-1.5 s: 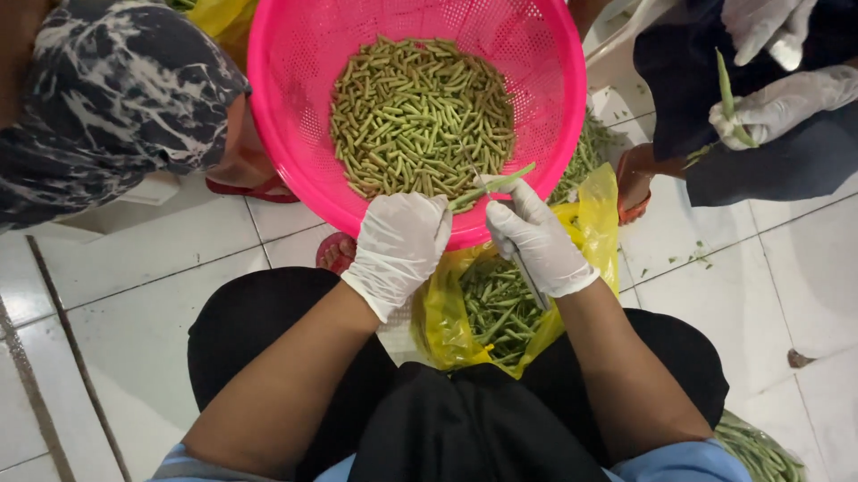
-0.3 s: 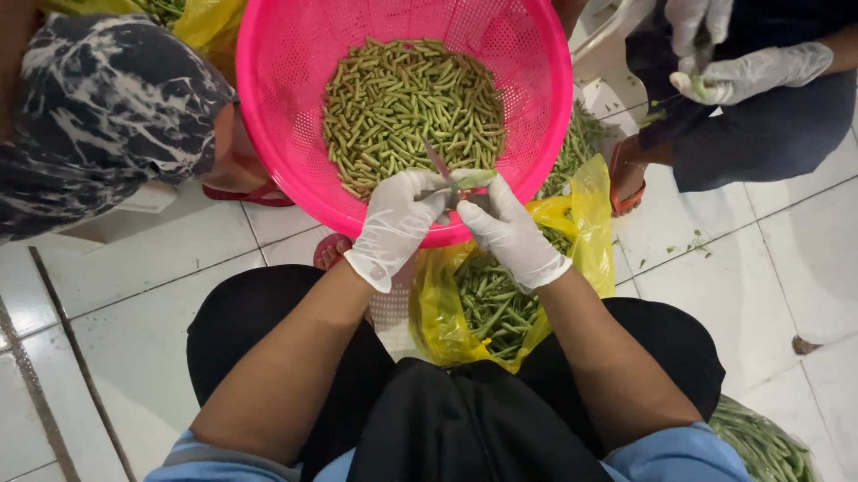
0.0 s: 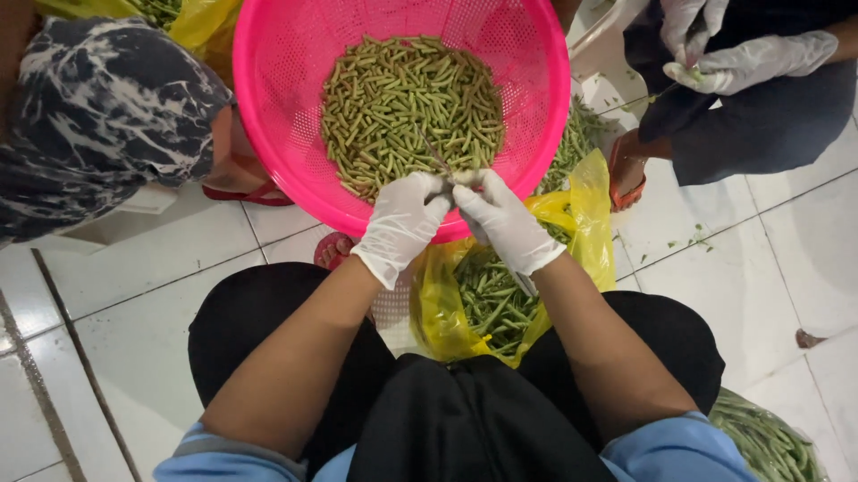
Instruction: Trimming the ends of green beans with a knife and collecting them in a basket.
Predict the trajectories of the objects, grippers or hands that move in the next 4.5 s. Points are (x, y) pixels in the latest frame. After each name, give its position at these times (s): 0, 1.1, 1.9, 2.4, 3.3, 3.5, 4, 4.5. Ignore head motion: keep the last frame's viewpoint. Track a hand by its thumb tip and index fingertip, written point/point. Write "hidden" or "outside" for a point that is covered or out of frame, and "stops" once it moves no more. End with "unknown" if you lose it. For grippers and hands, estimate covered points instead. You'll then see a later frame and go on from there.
steel kitchen knife: (459, 195) (716, 324) (606, 311) (612, 291) (543, 286) (583, 265) (502, 258) (481, 233)
green bean: hidden hidden (598, 289) (607, 264) (535, 272) (537, 257) (492, 218) (464, 194)
left hand: (449, 196)/(451, 183) (526, 318)/(505, 307) (585, 278)/(569, 289) (618, 262)/(620, 266) (547, 299)/(532, 239) (535, 292)/(522, 276) (474, 243)/(467, 230) (455, 223)/(449, 213)
right hand: (459, 191)/(455, 177) (725, 291)/(699, 275) (599, 302)/(592, 282) (621, 266)/(590, 265) (551, 291)/(533, 265) (583, 248)/(557, 228) (491, 244)/(480, 221) (453, 188)/(461, 218)

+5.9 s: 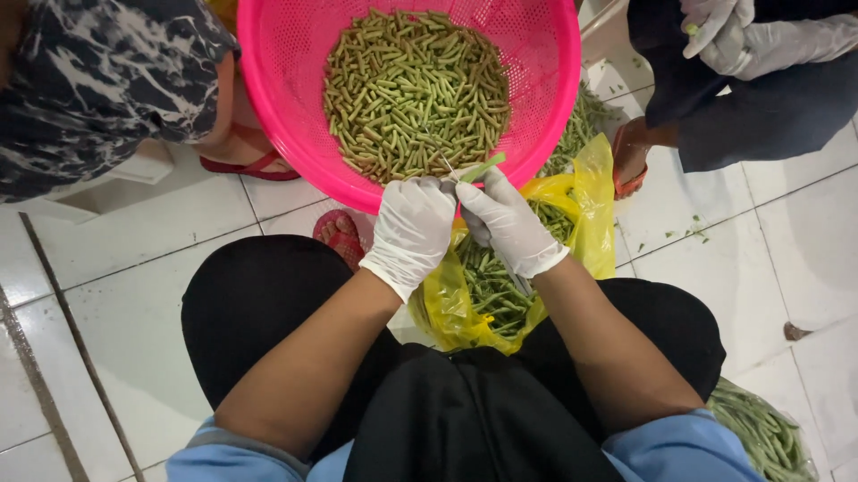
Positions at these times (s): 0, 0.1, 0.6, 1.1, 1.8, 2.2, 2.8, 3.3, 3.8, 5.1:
steel kitchen knife: (480, 214) (480, 215) (575, 180) (698, 255) (721, 297) (637, 297) (602, 248) (639, 268) (665, 294) (630, 291)
green bean: hidden hidden hidden hidden hidden (603, 258) (600, 251) (616, 248) (588, 193) (540, 228)
left hand: (449, 192)/(443, 199) (455, 193)/(448, 204) (471, 210)/(469, 205) (518, 309)/(520, 310) (555, 300)/(543, 291) (598, 267)/(592, 255) (589, 240)/(580, 253) (620, 250)/(623, 244) (558, 175)/(565, 168) (536, 248)/(534, 247)
right hand: (459, 184)/(463, 184) (455, 180)/(461, 187) (577, 146)/(546, 141) (715, 222)/(678, 254) (733, 277)/(698, 271) (641, 284)/(622, 250) (600, 257)/(597, 239) (657, 246)/(614, 250) (678, 272)/(653, 260) (622, 248)/(621, 226)

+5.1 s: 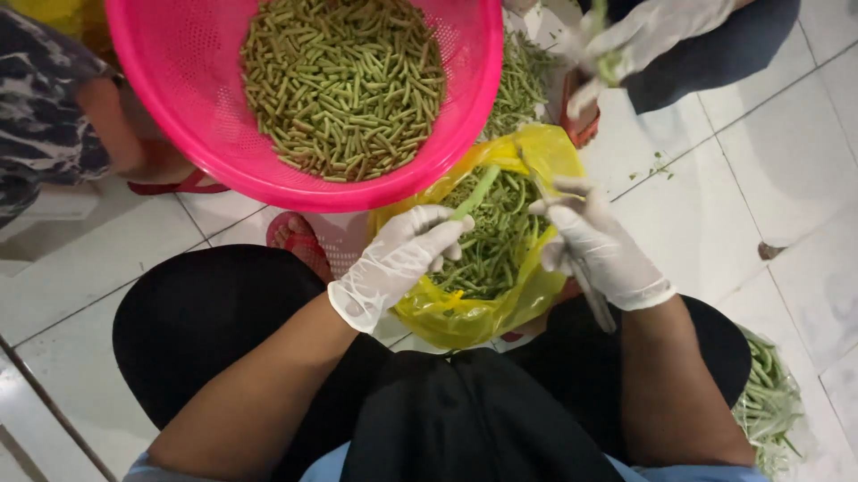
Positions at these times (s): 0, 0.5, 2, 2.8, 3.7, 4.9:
steel kitchen knife: (571, 252) (564, 223) (450, 203) (432, 138) (416, 183) (450, 152)
green bean: (471, 201) (460, 209) (422, 162) (374, 143) (391, 145) hidden
left hand: (466, 224)/(470, 221) (438, 241)/(452, 220) (415, 191)/(415, 171) (369, 165)/(370, 126) (370, 164)/(368, 151) (385, 202)/(377, 202)
right hand: (555, 209)/(555, 185) (565, 189)/(546, 178) (426, 178)/(414, 154) (418, 101)/(410, 128) (399, 172)/(384, 138) (433, 114)/(421, 120)

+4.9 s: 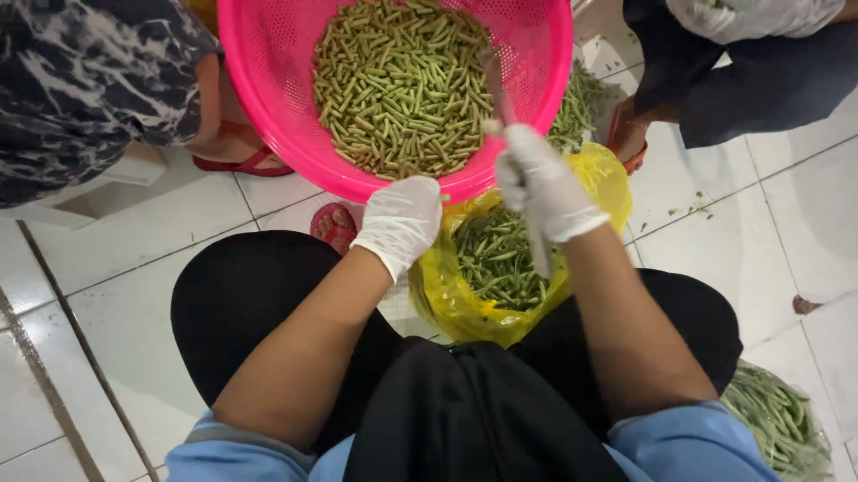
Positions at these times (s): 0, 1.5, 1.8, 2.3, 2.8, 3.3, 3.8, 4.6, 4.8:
steel kitchen knife: (516, 161) (726, 281) (661, 267) (640, 271) (646, 274) (623, 272) (635, 256) (620, 259) (611, 265)
curved green bean: hidden hidden (609, 231) (609, 237) (626, 251) (619, 253) (599, 208) (600, 244) (596, 250)
left hand: (438, 203)/(429, 203) (544, 251)/(537, 245) (610, 251)/(593, 237) (607, 249)/(597, 226) (623, 236)/(613, 237) (620, 255)/(611, 249) (613, 220)/(605, 220) (589, 240)/(595, 230) (601, 233)/(604, 230)
right hand: (507, 123)/(492, 128) (748, 241)/(698, 257) (679, 249)/(640, 221) (645, 264)/(627, 223) (657, 263)/(620, 239) (632, 249)/(610, 254) (654, 220)/(621, 234) (631, 246)/(600, 238) (628, 252)/(585, 247)

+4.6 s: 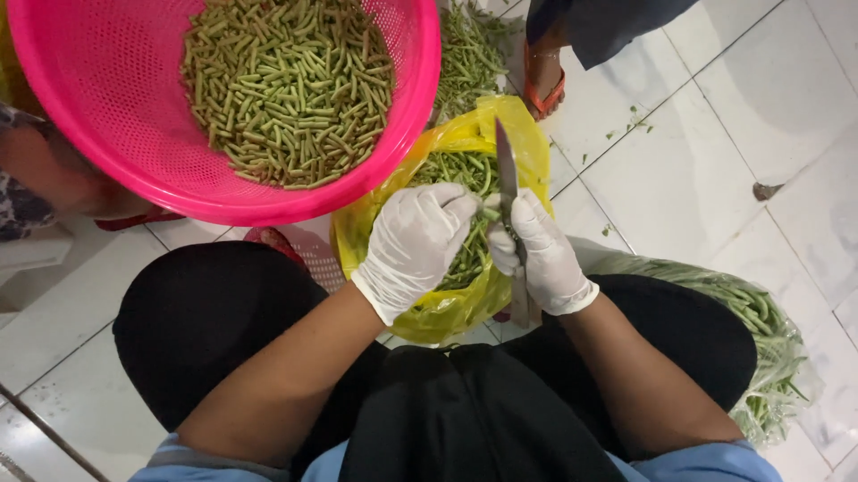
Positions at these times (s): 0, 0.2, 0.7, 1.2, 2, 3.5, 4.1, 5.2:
steel kitchen knife: (512, 220) (516, 224) (519, 218) (536, 217) (537, 225) (510, 260) (387, 199) (322, 160)
long green bean: hidden hidden hidden hidden (492, 217) (340, 151) (345, 160) (286, 142)
left hand: (471, 210)/(473, 198) (480, 199)/(481, 196) (393, 181)/(392, 179) (468, 272)/(456, 263) (487, 233)/(482, 218) (356, 157)/(359, 112) (332, 188)/(315, 160) (285, 163)/(291, 137)
right hand: (518, 204)/(488, 203) (527, 206)/(487, 212) (517, 173)/(496, 166) (539, 179)/(499, 178) (540, 200)/(504, 183) (461, 200)/(479, 182) (361, 176)/(341, 144) (299, 137)/(305, 149)

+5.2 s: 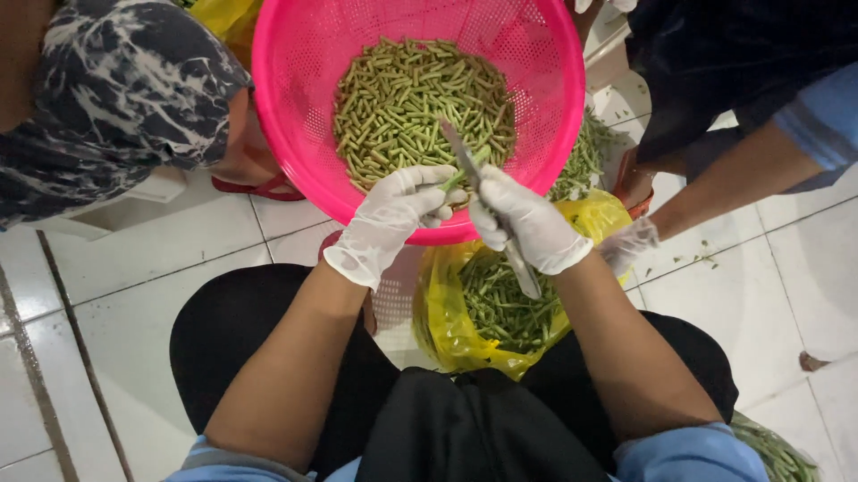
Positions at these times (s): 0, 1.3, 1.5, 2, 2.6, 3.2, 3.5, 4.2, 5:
steel kitchen knife: (488, 204) (487, 195) (503, 189) (482, 217) (488, 214) (700, 265) (716, 333) (719, 347) (629, 337)
long green bean: (457, 178) (467, 200) (462, 191) (464, 179) (478, 189) hidden hidden hidden hidden
left hand: (446, 194)/(452, 174) (457, 210)/(459, 194) (450, 201)/(456, 186) (457, 189)/(459, 187) (475, 205)/(469, 202) (519, 281)/(522, 280) (506, 323)/(503, 333) (498, 320)/(501, 325) (589, 278)/(565, 271)
right hand: (481, 180)/(474, 190) (473, 158)/(470, 189) (496, 142)/(478, 169) (477, 201)/(471, 185) (480, 190)/(478, 203) (726, 249)/(673, 262) (730, 315)/(686, 299) (725, 316)/(696, 296) (638, 319)/(613, 286)

